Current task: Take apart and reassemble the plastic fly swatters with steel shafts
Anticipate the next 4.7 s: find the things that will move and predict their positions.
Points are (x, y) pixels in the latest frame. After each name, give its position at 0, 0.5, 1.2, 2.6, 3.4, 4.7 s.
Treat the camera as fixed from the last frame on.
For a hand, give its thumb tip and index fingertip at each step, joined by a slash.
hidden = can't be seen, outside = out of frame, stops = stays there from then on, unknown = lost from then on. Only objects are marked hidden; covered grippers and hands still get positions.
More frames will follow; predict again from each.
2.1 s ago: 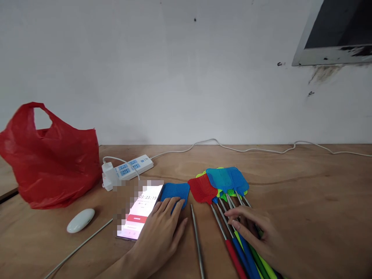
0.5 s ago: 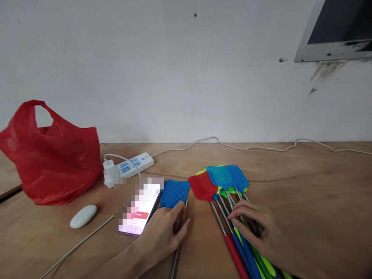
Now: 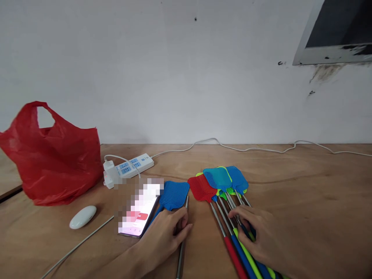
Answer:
blue swatter head: (217, 177) (218, 175) (189, 198) (183, 192) (215, 168) (286, 192)
blue handle grip: hidden hidden (292, 269) (309, 269) (283, 251) (189, 230)
steel shaft: (232, 205) (234, 204) (230, 220) (226, 217) (249, 206) (229, 212)
left hand: (188, 225)/(183, 232) (191, 225)/(185, 234) (174, 199)/(180, 187) (176, 190)/(174, 198) (177, 193)/(180, 195) (198, 230)/(191, 242)
right hand: (241, 226)/(230, 220) (241, 218)/(230, 204) (237, 222)/(229, 222) (235, 222)/(231, 237) (241, 199)/(240, 203) (244, 201)/(238, 206)

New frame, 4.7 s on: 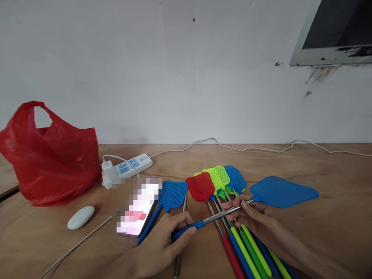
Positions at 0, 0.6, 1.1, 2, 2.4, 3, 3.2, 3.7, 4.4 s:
blue swatter head: (282, 191) (277, 173) (251, 168) (206, 212) (202, 234) (185, 192) (195, 215) (204, 202) (182, 192)
blue handle grip: (187, 229) (177, 216) (162, 209) hidden hidden (153, 232) stops
steel shaft: (227, 212) (237, 206) (255, 234) (268, 249) (266, 260) (269, 246) (271, 235) stops
left hand: (196, 229)/(189, 241) (182, 215)/(184, 208) (162, 212)/(164, 205) (179, 215)/(190, 196) (180, 216)/(190, 214) (174, 191)/(171, 202) (181, 199)/(178, 213) (182, 202)/(183, 190) (176, 189)/(175, 196)
right hand: (242, 200)/(235, 205) (253, 185)/(249, 191) (245, 188)/(239, 197) (236, 227)/(239, 247) (238, 241)/(240, 259) (232, 218)/(237, 244) (236, 205)/(230, 215) (236, 219)/(219, 215) (237, 211)/(223, 211)

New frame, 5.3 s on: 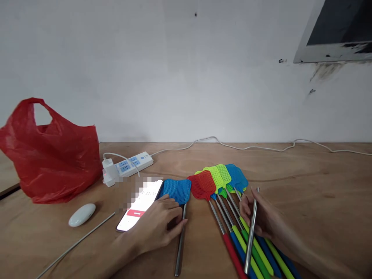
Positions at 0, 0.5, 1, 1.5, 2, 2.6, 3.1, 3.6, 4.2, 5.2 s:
steel shaft: (182, 236) (182, 236) (182, 236) (182, 236) (187, 237) (191, 236) stops
steel shaft: (252, 232) (224, 236) (189, 230) (190, 235) (192, 237) (195, 236) (199, 237) stops
red swatter head: (202, 185) (202, 185) (202, 185) (202, 185) (202, 185) (210, 171) (250, 163) (266, 172) (267, 185) (268, 200)
red handle grip: (234, 256) (234, 256) (234, 256) (234, 256) (237, 249) (274, 251) (239, 245) (220, 232) (197, 217) (192, 223)
steel shaft: (217, 219) (217, 219) (217, 219) (217, 219) (220, 217) (234, 203) (243, 198) (240, 204) (224, 203) (224, 219)
left hand: (186, 219)/(177, 230) (187, 228)/(180, 236) (184, 228)/(185, 231) (181, 228)/(199, 227) (184, 229)/(200, 230) (185, 228)/(204, 232) (189, 226)/(207, 232) (197, 223)/(209, 225) (196, 220)/(198, 223) (193, 226)/(189, 235)
right hand: (247, 186)/(247, 213) (232, 217)/(223, 192) (233, 217)/(226, 213) (230, 227)/(222, 223) (228, 234)/(216, 224) (237, 209)/(241, 202) (242, 197)/(234, 197) (247, 190)/(242, 193) (238, 206)/(227, 206) (233, 220)/(232, 224)

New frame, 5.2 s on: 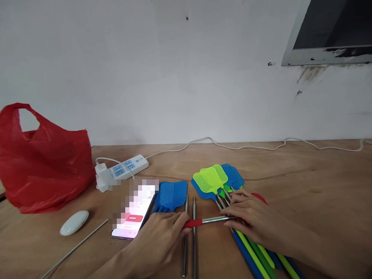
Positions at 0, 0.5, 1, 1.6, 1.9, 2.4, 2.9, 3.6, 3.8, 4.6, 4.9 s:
red swatter head: (259, 198) (261, 210) (275, 206) (259, 209) (263, 219) (260, 191) (246, 180) (202, 184) (218, 170) (193, 211) (185, 213)
red handle grip: (187, 225) (185, 238) (173, 236) (185, 232) (187, 236) (174, 232) (162, 228) (155, 219) stops
steel shaft: (219, 219) (213, 234) (212, 228) (210, 228) (209, 235) (208, 218) (214, 237) (234, 235) (240, 233) (259, 245) (245, 244)
left hand: (189, 228)/(185, 237) (194, 240)/(188, 249) (183, 235)/(176, 245) (194, 235)/(188, 242) (196, 241)/(187, 251) (182, 221)/(176, 245) (170, 210)/(161, 220) (174, 207)/(164, 220) (177, 209)/(166, 222) (181, 208)/(182, 221) (177, 205)/(174, 214)
right hand: (227, 220)/(226, 223) (228, 227)/(231, 243) (239, 220)/(240, 235) (222, 226)/(223, 237) (219, 234)/(216, 237) (238, 208)/(222, 209) (236, 208)/(223, 210) (231, 215)/(220, 219) (225, 206)/(227, 210) (219, 229)/(211, 233) (208, 224)/(209, 247)

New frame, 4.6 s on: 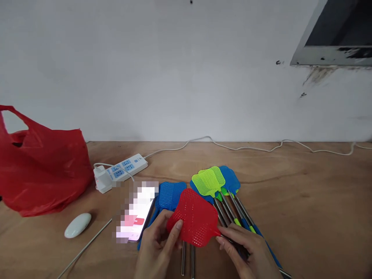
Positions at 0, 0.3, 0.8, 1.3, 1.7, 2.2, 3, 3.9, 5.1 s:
red swatter head: (194, 218) (185, 219) (178, 202) (174, 193) (177, 192) stops
steel shaft: (253, 254) (240, 251) (233, 240) (230, 234) (226, 236) (199, 231) (197, 234) (193, 239) (193, 239)
lime green swatter head: (205, 182) (205, 182) (205, 182) (205, 182) (205, 182) (205, 182) (205, 182) (212, 182) (254, 180)
lime green handle grip: hidden hidden hidden hidden (246, 235) (246, 235) hidden hidden (224, 257)
steel shaft: (224, 211) (224, 211) (224, 211) (224, 211) (224, 211) (224, 211) (224, 211) (230, 216) (241, 218)
left hand: (183, 219)/(183, 229) (179, 215)/(175, 220) (167, 191)/(168, 194) (167, 180)/(168, 178) (182, 213)/(182, 220) (188, 230)/(190, 225) (193, 237)/(191, 226) (194, 236)/(190, 226) (189, 233)/(187, 224)
right hand: (218, 236)/(210, 239) (207, 230)/(207, 250) (217, 219)/(215, 233) (213, 218)/(213, 235) (229, 203)/(222, 209) (212, 227)/(209, 208) (230, 226)/(226, 217) (233, 231)/(227, 220) (235, 218)/(237, 216)

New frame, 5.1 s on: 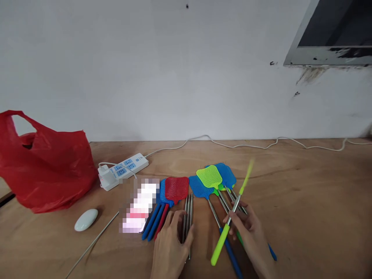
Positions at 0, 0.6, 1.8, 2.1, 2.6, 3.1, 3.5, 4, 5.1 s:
lime green swatter head: (247, 175) (265, 202) (289, 219) (283, 211) (276, 204) (273, 201) (258, 189) (226, 182) (198, 199)
lime green handle grip: (220, 244) (200, 221) (156, 218) (173, 219) (172, 221) (170, 220) (169, 220) (171, 216) (175, 216)
steel shaft: (234, 209) (230, 212) (227, 212) (223, 217) (221, 224) (220, 224) (223, 235) (245, 231) (237, 226)
left hand: (188, 224)/(187, 217) (187, 222)/(186, 228) (163, 216)/(167, 217) (183, 218)/(179, 233) (181, 220)/(181, 215) (173, 224)/(175, 217) (166, 229)/(175, 217) (168, 223)/(175, 214) (173, 213)/(176, 201)
right hand: (229, 210)/(232, 209) (241, 205)/(235, 204) (256, 209)/(255, 209) (251, 210)/(249, 211) (244, 210)/(243, 212) (244, 208)/(242, 210) (243, 207)/(237, 205) (234, 208)/(228, 211) (219, 215)/(219, 227)

